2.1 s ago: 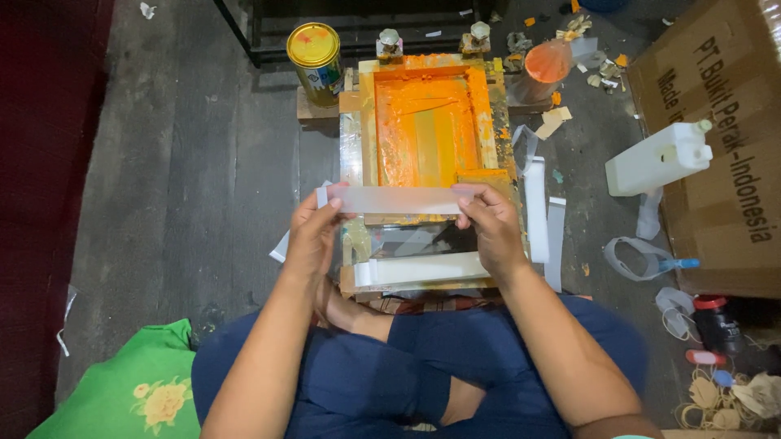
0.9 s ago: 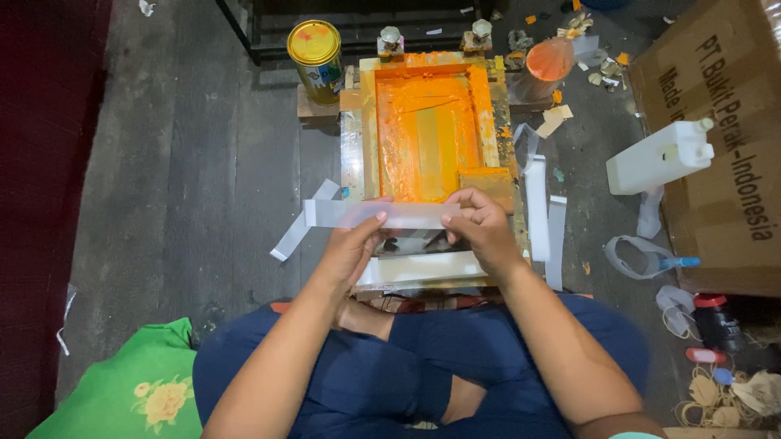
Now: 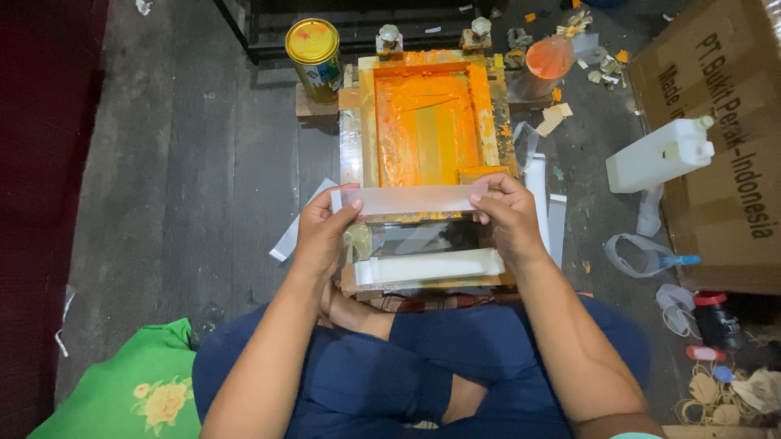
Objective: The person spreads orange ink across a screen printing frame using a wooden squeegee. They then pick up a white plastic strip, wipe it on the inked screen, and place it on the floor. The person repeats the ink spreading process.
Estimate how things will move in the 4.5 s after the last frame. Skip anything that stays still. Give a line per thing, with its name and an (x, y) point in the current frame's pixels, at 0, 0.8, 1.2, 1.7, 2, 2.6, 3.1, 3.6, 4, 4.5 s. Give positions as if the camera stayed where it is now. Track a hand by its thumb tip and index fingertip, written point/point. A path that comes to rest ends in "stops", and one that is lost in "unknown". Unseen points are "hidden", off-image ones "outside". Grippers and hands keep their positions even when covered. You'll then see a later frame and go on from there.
translucent white plastic strip: (409, 200) (408, 191) (412, 191) (412, 193) (415, 196) (429, 201) (466, 228) (466, 223) (449, 217) (423, 211)
left hand: (361, 203)/(355, 186) (345, 198)/(344, 188) (343, 200)/(346, 194) (347, 204)/(347, 187) (350, 203)/(346, 187) (362, 210)/(357, 193) (402, 239)/(401, 221) (402, 239)/(401, 222) (385, 222)/(377, 210) (361, 211)/(356, 200)
right hand: (471, 196)/(473, 184) (472, 192)/(477, 185) (487, 191)/(481, 187) (472, 195)/(483, 185) (471, 195)/(484, 170) (451, 220)/(443, 206) (419, 229)/(413, 209) (423, 225)/(416, 210) (438, 216)/(430, 201) (445, 211)/(440, 195)

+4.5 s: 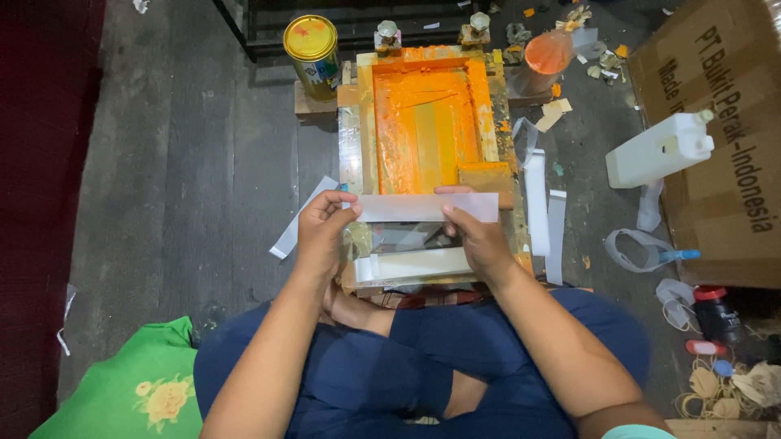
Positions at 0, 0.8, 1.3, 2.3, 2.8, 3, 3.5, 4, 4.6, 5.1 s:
translucent white plastic strip: (422, 207) (405, 199) (404, 197) (402, 196) (402, 196) (401, 194) (373, 216) (357, 228) (368, 224) (386, 215)
left hand: (360, 208)/(355, 197) (345, 199)/(334, 180) (342, 199)/(333, 178) (339, 197)/(331, 182) (337, 195)/(329, 181) (333, 189)/(330, 176) (402, 223)/(400, 193) (412, 228)/(418, 210) (405, 225)/(407, 205) (387, 217)/(387, 196)
right hand: (444, 207)/(439, 192) (464, 194)/(454, 181) (476, 192)/(463, 180) (469, 191)/(462, 181) (470, 191)/(463, 180) (472, 190)/(464, 178) (438, 217)/(434, 199) (424, 234)/(428, 219) (433, 223)/(440, 212) (451, 211)/(456, 199)

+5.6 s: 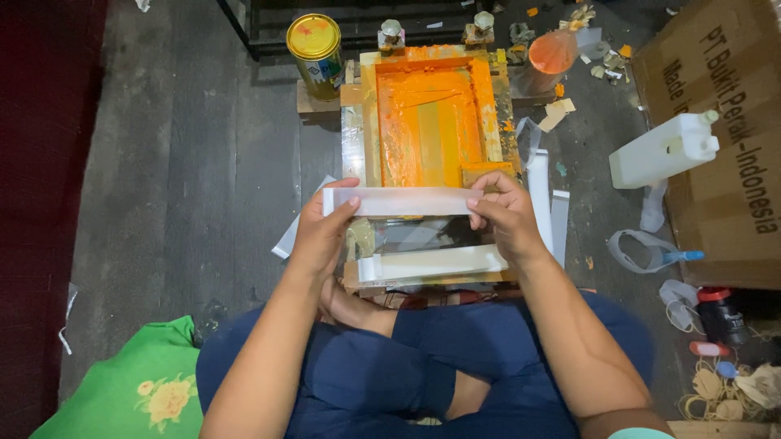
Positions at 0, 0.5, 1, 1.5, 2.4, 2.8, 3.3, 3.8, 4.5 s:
translucent white plastic strip: (403, 201) (410, 199) (399, 201) (325, 221) (298, 229) (307, 226) stops
left hand: (360, 200)/(355, 182) (354, 198)/(347, 184) (344, 202)/(337, 185) (287, 245)/(291, 225) (280, 255)/(285, 242) (285, 253)/(288, 238) (277, 233)/(270, 223) (294, 211)/(277, 186) (398, 280)/(392, 236)
right hand: (469, 200)/(472, 189) (473, 196)/(476, 185) (469, 188)/(471, 172) (380, 176)/(377, 164) (323, 187)/(324, 184) (336, 183)/(340, 181) (322, 197)/(322, 185) (390, 232)/(379, 203) (473, 276)/(464, 239)

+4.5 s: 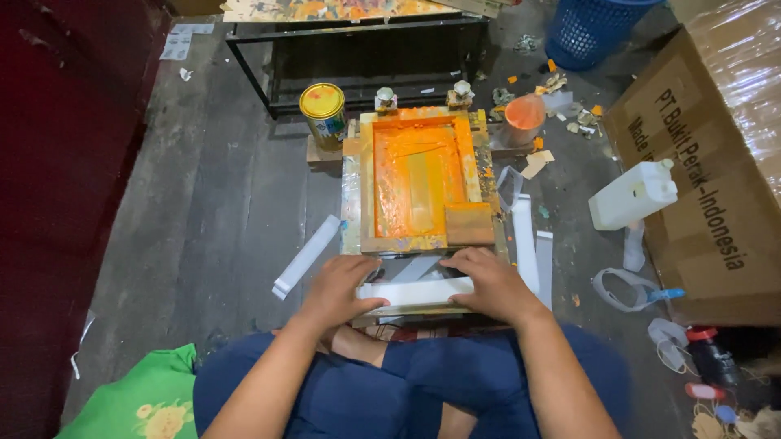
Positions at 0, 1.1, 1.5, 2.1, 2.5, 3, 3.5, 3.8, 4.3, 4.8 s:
translucent white plastic strip: (417, 291) (416, 290) (417, 290) (419, 286) (423, 272) (428, 251) (425, 242) (443, 260) (454, 270) (437, 262)
left hand: (386, 304)/(381, 263) (387, 306)/(383, 282) (386, 306)/(383, 280) (388, 300)/(384, 279) (388, 295)/(387, 265) (380, 264)/(373, 237) (376, 255)/(371, 243) (393, 269)/(387, 253) (404, 279)/(397, 260) (390, 268)/(384, 250)
right hand: (454, 301)/(446, 267) (459, 302)/(448, 279) (457, 301)/(448, 279) (456, 295)/(449, 272) (457, 286)/(452, 258) (464, 260)/(470, 227) (448, 257)/(447, 251) (411, 268)/(416, 276) (408, 273)/(404, 263) (423, 261)/(418, 250)

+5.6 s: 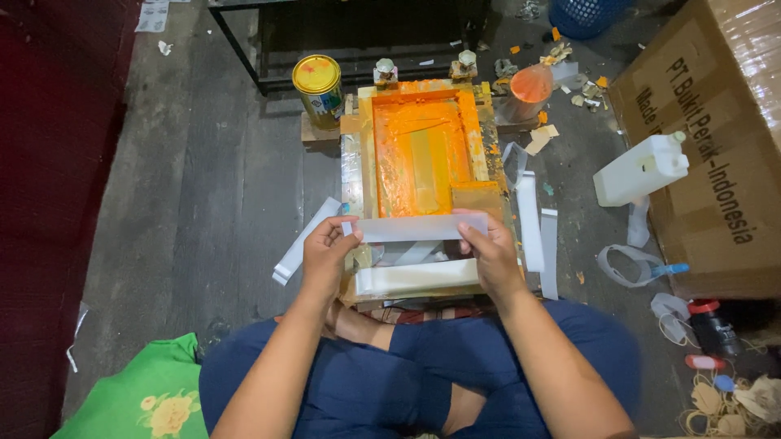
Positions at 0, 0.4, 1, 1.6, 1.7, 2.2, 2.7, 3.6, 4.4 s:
translucent white plastic strip: (415, 228) (413, 226) (375, 254) (391, 244) (396, 240) (419, 223) (418, 220) (423, 223) (425, 222)
left hand: (361, 235)/(356, 220) (357, 230)/(354, 217) (410, 260)/(412, 237) (394, 252)/(392, 250) (390, 247)/(389, 247) (364, 227)/(360, 221) (356, 226)/(354, 214) (356, 233)/(359, 223) (363, 233)/(357, 219)
right hand: (460, 224)/(457, 211) (463, 223)/(462, 210) (420, 258)/(426, 244) (437, 244)/(443, 233) (442, 242)/(448, 231) (466, 223)/(471, 215) (476, 215)/(475, 209) (499, 217)/(486, 214) (474, 220)/(491, 198)

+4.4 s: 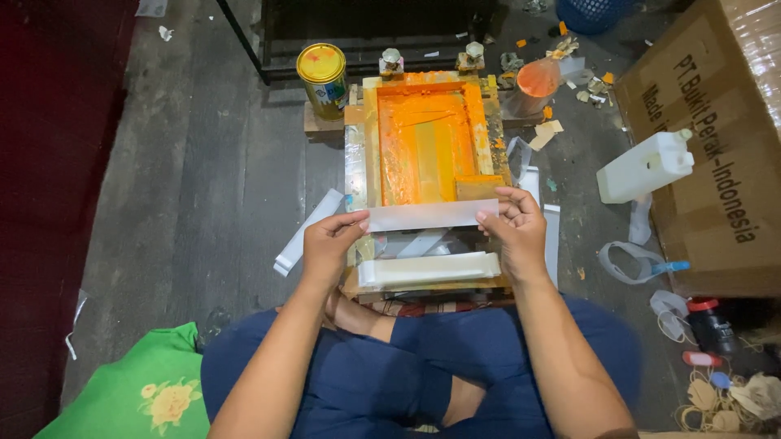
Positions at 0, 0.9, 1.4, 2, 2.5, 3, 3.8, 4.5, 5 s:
translucent white plastic strip: (430, 216) (442, 223) (464, 237) (469, 249) (462, 240) (439, 232) (406, 221) (387, 245) (395, 242)
left hand: (367, 225)/(362, 211) (378, 232)/(375, 217) (399, 248)/(397, 232) (410, 257)/(409, 241) (401, 246)/(398, 232) (381, 229)/(373, 218) (349, 213)/(336, 197) (406, 247)/(406, 227) (384, 239)/(384, 224)
right hand: (479, 215)/(497, 193) (451, 232)/(448, 236) (429, 240)/(429, 252) (424, 248)/(419, 234) (435, 240)/(430, 225) (450, 231)/(448, 216) (456, 225)/(454, 209) (426, 251)/(429, 230) (439, 249)/(441, 229)

